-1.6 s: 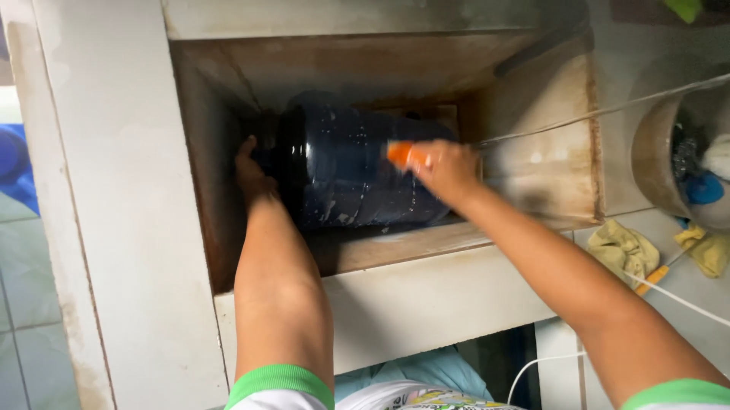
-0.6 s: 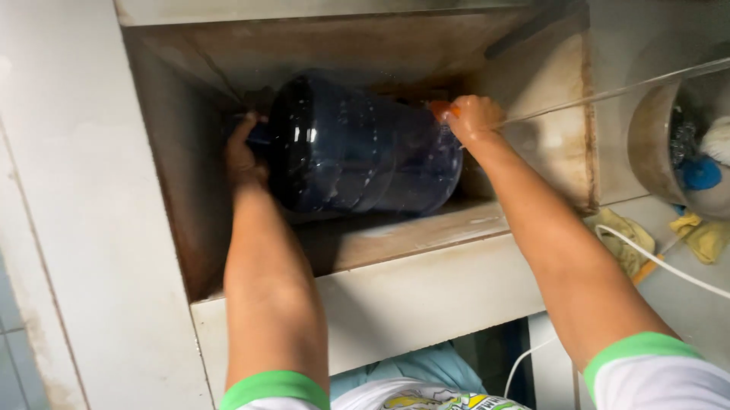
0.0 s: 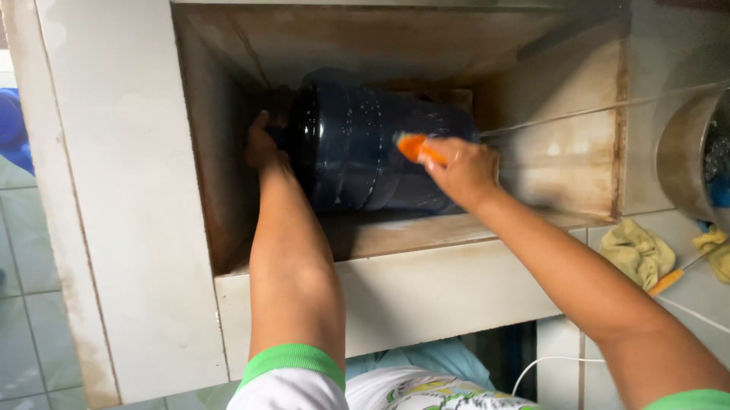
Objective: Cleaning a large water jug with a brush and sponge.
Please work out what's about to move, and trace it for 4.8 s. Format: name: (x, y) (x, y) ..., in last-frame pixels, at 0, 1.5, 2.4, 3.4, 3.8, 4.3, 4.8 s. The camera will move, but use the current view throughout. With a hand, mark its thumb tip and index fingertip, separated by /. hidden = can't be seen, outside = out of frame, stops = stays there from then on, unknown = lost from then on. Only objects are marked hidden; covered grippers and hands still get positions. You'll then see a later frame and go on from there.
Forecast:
large blue water jug: (374, 151) (360, 141) (374, 151) (379, 141) (376, 136) (435, 139) (490, 140)
orange scrub brush: (420, 149) (407, 115) (466, 133) (463, 152) (458, 154) outside outside
left hand: (263, 116)/(267, 120) (255, 102)/(245, 106) (259, 117)/(268, 114) (282, 82)/(271, 77) (284, 85)/(260, 86) (450, 96)/(424, 77) (536, 78)/(537, 58)
right hand: (423, 161)/(426, 144) (412, 116)/(419, 106) (463, 134)/(467, 125) (456, 156)/(465, 147) (443, 150)/(453, 139) (661, 121)/(670, 116) (622, 91)/(601, 88)

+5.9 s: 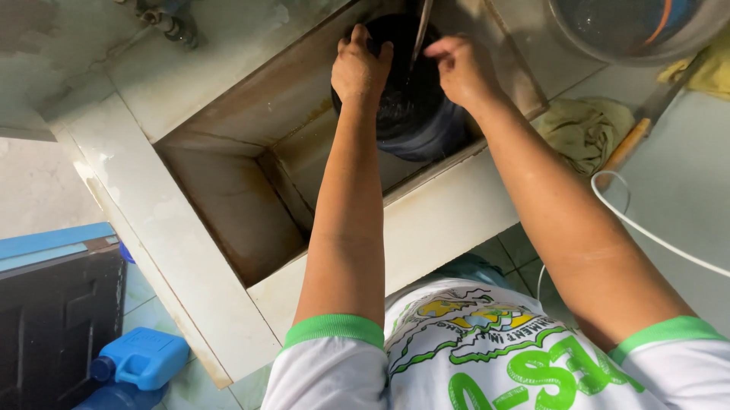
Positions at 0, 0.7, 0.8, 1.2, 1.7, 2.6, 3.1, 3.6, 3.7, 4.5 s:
large blue water jug: (405, 97) (416, 107) (416, 105) (414, 105) (413, 106) (327, 149) (319, 142) (292, 84) (289, 90) (263, 120)
left hand: (388, 44)/(365, 35) (437, 80)/(413, 65) (439, 80)/(417, 67) (436, 81)/(416, 69) (433, 81)/(413, 70) (153, 205)/(173, 197) (178, 213)/(199, 200) (304, 150)/(289, 148) (322, 150)/(297, 144) (305, 137)/(307, 114)
right hand: (437, 62)/(427, 56) (475, 77)/(464, 91) (475, 79)/(464, 94) (477, 80)/(468, 95) (475, 79)/(468, 93) (423, 71)/(431, 73) (403, 63)/(419, 54) (251, 184)/(252, 71) (230, 203)/(217, 97) (210, 272)/(145, 205)

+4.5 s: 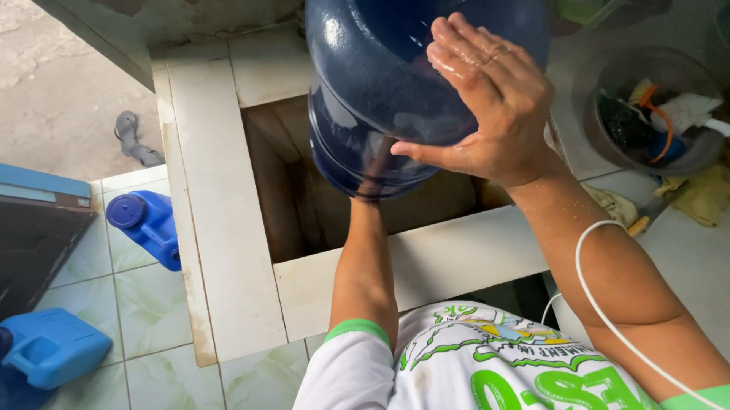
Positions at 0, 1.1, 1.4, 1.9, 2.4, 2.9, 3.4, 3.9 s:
large blue water jug: (411, 85) (441, 114) (451, 134) (446, 148) stops
left hand: (390, 133)/(390, 120) (300, 95)/(291, 93) (493, 77)/(469, 64) (497, 116)/(478, 103) (472, 93)/(479, 107) stops
right hand: (399, 141)/(432, 51) (530, 118)/(536, 116) (508, 138)/(483, 141) (497, 141)/(476, 152) (496, 143)/(482, 157) stops

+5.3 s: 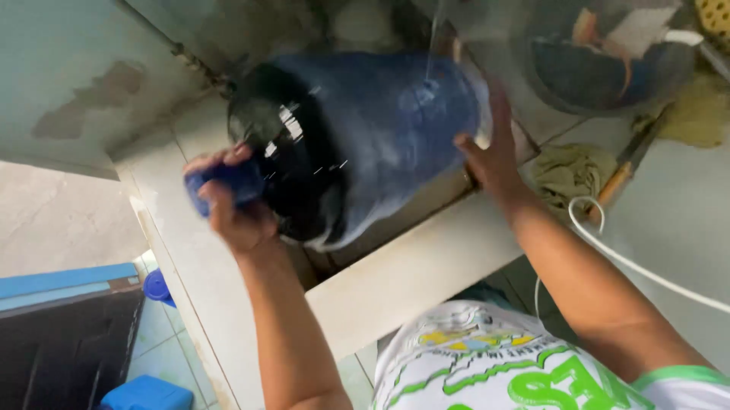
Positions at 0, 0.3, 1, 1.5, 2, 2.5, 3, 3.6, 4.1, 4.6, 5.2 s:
large blue water jug: (354, 139) (338, 170) (355, 159) (376, 121) (430, 117) (433, 132) (431, 126) (413, 135) (372, 164) (374, 137) (386, 144)
left hand: (208, 186)/(215, 166) (156, 221)/(179, 203) (193, 208)/(214, 196) (249, 196)/(265, 188) (353, 167)/(377, 167) (363, 152)/(383, 160) (375, 156)/(380, 160) (372, 166)/(381, 172) (350, 130)/(329, 120) (352, 131)/(318, 119) (360, 143)/(331, 125)
right hand: (449, 148)/(478, 96) (449, 102)/(446, 112) (466, 78)/(468, 89) (470, 82)/(488, 94) (419, 126)/(449, 63) (448, 115)/(469, 69) (429, 122)/(443, 74) (391, 159)/(407, 115) (375, 180)/(360, 147) (392, 176)/(382, 142) (371, 199)/(366, 138)

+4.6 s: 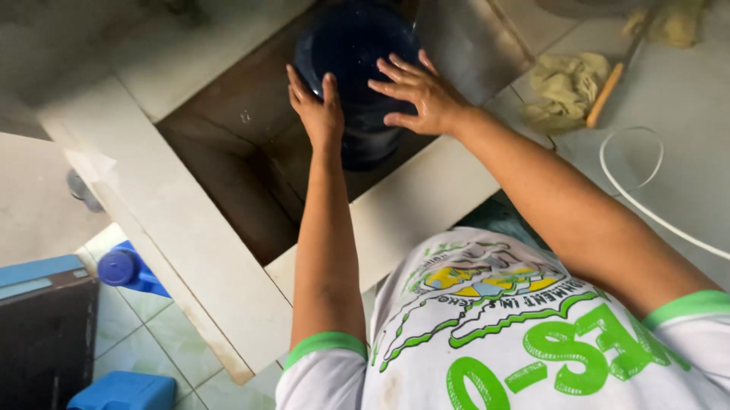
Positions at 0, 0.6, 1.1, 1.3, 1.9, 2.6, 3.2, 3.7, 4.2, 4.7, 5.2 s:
large blue water jug: (358, 80) (376, 84) (390, 78) (378, 85) (380, 96) (386, 91) (375, 95) (356, 92) (309, 46) (336, 116) (336, 133)
left hand: (330, 76)/(287, 65) (345, 86)/(308, 67) (340, 90)/(322, 70) (336, 86)/(311, 67) (328, 85)/(312, 64) (329, 96)/(304, 78) (323, 97)/(308, 78) (266, 121)/(274, 92) (215, 122)/(259, 101) (184, 149)/(205, 120) (183, 215)/(189, 150)
right hand: (385, 123)/(370, 83) (365, 149)/(354, 78) (356, 117)/(367, 50) (363, 150)/(344, 91) (396, 155)/(367, 96) (371, 147)/(361, 79) (391, 145)/(374, 79) (409, 83)/(428, 56) (392, 23)/outside (430, 47)/outside (463, 50)/outside

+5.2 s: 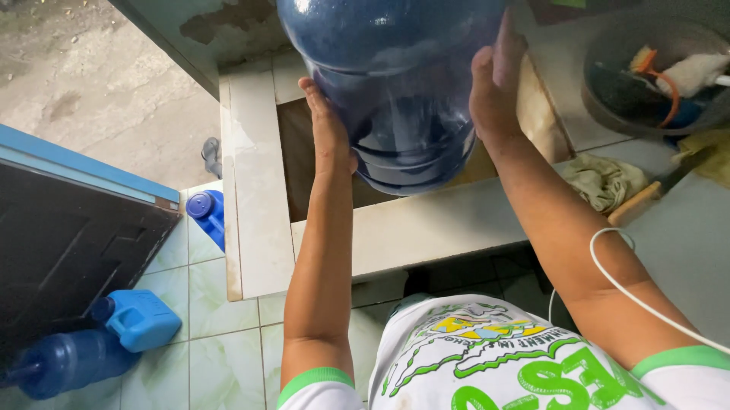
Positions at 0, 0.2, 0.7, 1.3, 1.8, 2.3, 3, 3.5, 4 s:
large blue water jug: (397, 85) (399, 87) (401, 88) (435, 111) (536, 65) outside outside stops
orange scrub brush: (659, 75) (659, 75) (659, 75) (659, 75) (659, 75) (659, 75) (659, 75) (625, 90) (672, 86)
left hand: (300, 80)/(311, 80) (301, 82)/(309, 78) (298, 101)/(300, 79) (356, 141)/(353, 98) (452, 128)/(434, 62) outside outside (603, 130)/(594, 134) (575, 104)/(572, 104)
right hand: (483, 53)/(506, 6) (486, 54)/(505, 7) (540, 57)/(507, 20) (532, 87)/(510, 56) (670, 85)/(640, 66) outside (619, 229)/(644, 243) (638, 100)/(668, 85) (685, 97)/(692, 87)

